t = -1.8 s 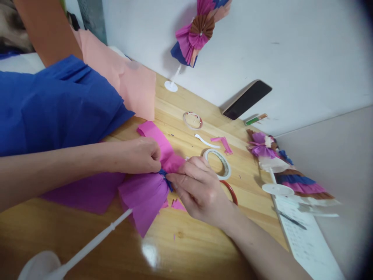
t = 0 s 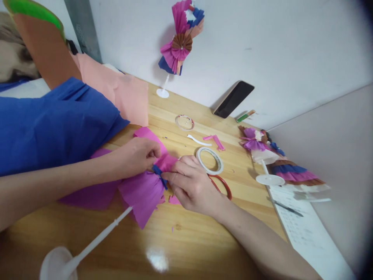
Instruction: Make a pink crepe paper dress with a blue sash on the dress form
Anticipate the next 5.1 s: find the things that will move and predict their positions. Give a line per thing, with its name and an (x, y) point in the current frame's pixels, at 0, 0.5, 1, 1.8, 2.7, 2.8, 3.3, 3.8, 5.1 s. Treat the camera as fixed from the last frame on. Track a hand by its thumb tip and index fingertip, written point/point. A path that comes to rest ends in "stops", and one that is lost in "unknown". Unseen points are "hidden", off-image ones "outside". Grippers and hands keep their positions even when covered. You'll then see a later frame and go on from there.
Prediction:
dress form with pink paper dress and blue sash: (155, 179) (156, 177) (176, 155) (219, 103) (207, 104) (207, 104) (206, 105) (206, 107) (221, 103)
left hand: (153, 159)/(156, 162) (157, 189)/(142, 182) (173, 170)/(164, 160) (204, 107)/(206, 98) (203, 116)/(191, 112) (204, 117)/(191, 112) (201, 116)/(191, 114) (202, 118)/(192, 116) (233, 123)/(206, 107)
right hand: (173, 178)/(162, 179) (181, 168)/(171, 167) (232, 160)/(233, 153) (211, 113)/(222, 105) (215, 109)/(217, 113) (219, 110)/(219, 114) (222, 112)/(212, 116) (226, 113)/(217, 114) (252, 97)/(232, 107)

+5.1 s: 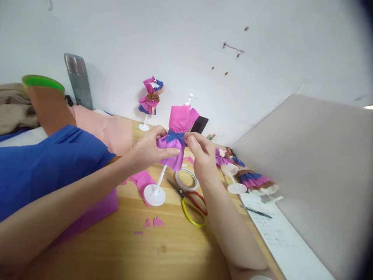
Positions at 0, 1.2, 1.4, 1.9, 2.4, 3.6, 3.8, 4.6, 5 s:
dress form with pink paper dress and blue sash: (174, 140) (170, 145) (169, 144) (174, 146) (175, 150) (184, 160) (184, 159) (156, 189) (152, 206)
left hand: (182, 151)/(168, 142) (175, 144)/(169, 137) (175, 144)/(169, 135) (175, 152)/(164, 143) (177, 151)/(173, 135) (190, 169)/(190, 157) (190, 167)/(188, 155) (153, 196)/(163, 187) (146, 205)/(153, 205)
right hand: (186, 137)/(181, 141) (172, 144)/(169, 142) (175, 143)/(175, 140) (177, 145)/(170, 143) (181, 144)/(170, 144) (238, 132)/(196, 123) (227, 133)/(201, 129) (162, 175)/(159, 178) (161, 197)/(159, 206)

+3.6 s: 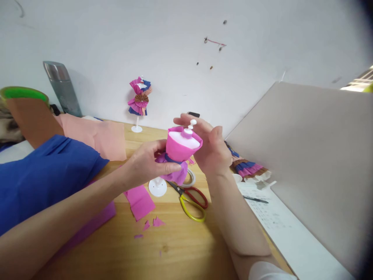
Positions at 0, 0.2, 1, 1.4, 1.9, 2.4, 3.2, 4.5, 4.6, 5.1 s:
dress form with pink paper dress and blue sash: (175, 159) (174, 158) (151, 191) (148, 208) (149, 208) (149, 209) (149, 207) (149, 204) (150, 202) (150, 201)
left hand: (181, 167)/(182, 155) (181, 165)/(179, 153) (148, 198)/(157, 187) (143, 208)/(150, 207) (144, 206)/(149, 208) (145, 206)/(148, 211) (144, 206)/(148, 209) (145, 204)/(147, 211) stops
right hand: (220, 125)/(182, 120) (210, 127)/(187, 126) (155, 176)/(152, 179) (157, 198)/(154, 207) (156, 206)/(155, 214) (157, 211)/(154, 220) (155, 213)/(159, 226) (154, 205)/(157, 215) (154, 204)/(157, 215) (158, 202)/(160, 209)

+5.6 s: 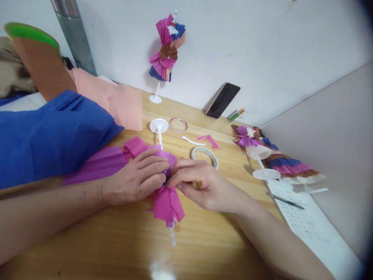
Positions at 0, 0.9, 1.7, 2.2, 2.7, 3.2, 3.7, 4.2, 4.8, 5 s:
left hand: (160, 178)/(162, 182) (159, 175)/(165, 177) (158, 176)/(163, 181) (159, 178)/(162, 182) (157, 176)/(163, 181) (156, 176)/(169, 168) (157, 177)/(173, 164) stops
right hand: (180, 182)/(170, 194) (180, 172)/(180, 180) (181, 171)/(174, 182) (177, 169)/(173, 175) (180, 165)/(176, 165) (173, 175)/(173, 181) (170, 177)/(176, 185) (176, 175)/(180, 180) (177, 182)/(175, 189) (174, 181)/(175, 192)

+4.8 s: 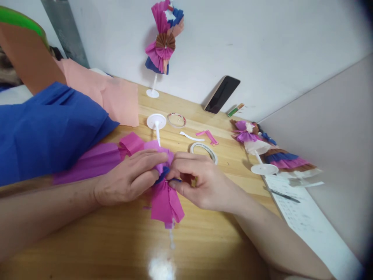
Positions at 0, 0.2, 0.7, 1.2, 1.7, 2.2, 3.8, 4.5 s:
left hand: (154, 177)/(171, 163) (154, 174)/(171, 162) (155, 177)/(171, 161) (155, 173)/(172, 164) (155, 176)/(171, 164) (160, 175)/(163, 178) (158, 187)/(154, 192) (162, 179)/(157, 185)
right hand: (174, 180)/(172, 186) (172, 179)/(172, 190) (174, 176)/(172, 182) (174, 174)/(173, 175) (170, 179)/(172, 175) (172, 178)/(173, 176) (178, 176)/(169, 178) (178, 176)/(175, 186)

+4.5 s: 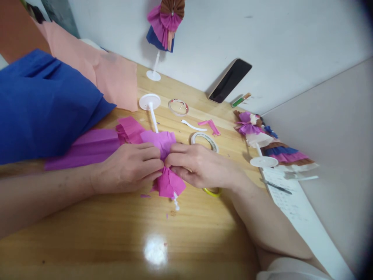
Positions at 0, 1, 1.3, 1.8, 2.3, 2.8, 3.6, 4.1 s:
right hand: (177, 165)/(174, 175) (181, 165)/(179, 169) (180, 167)/(180, 177) (188, 150)/(181, 153) (199, 159)/(189, 160) (175, 185)/(178, 180) (181, 185)/(181, 188) (180, 178)/(186, 183)

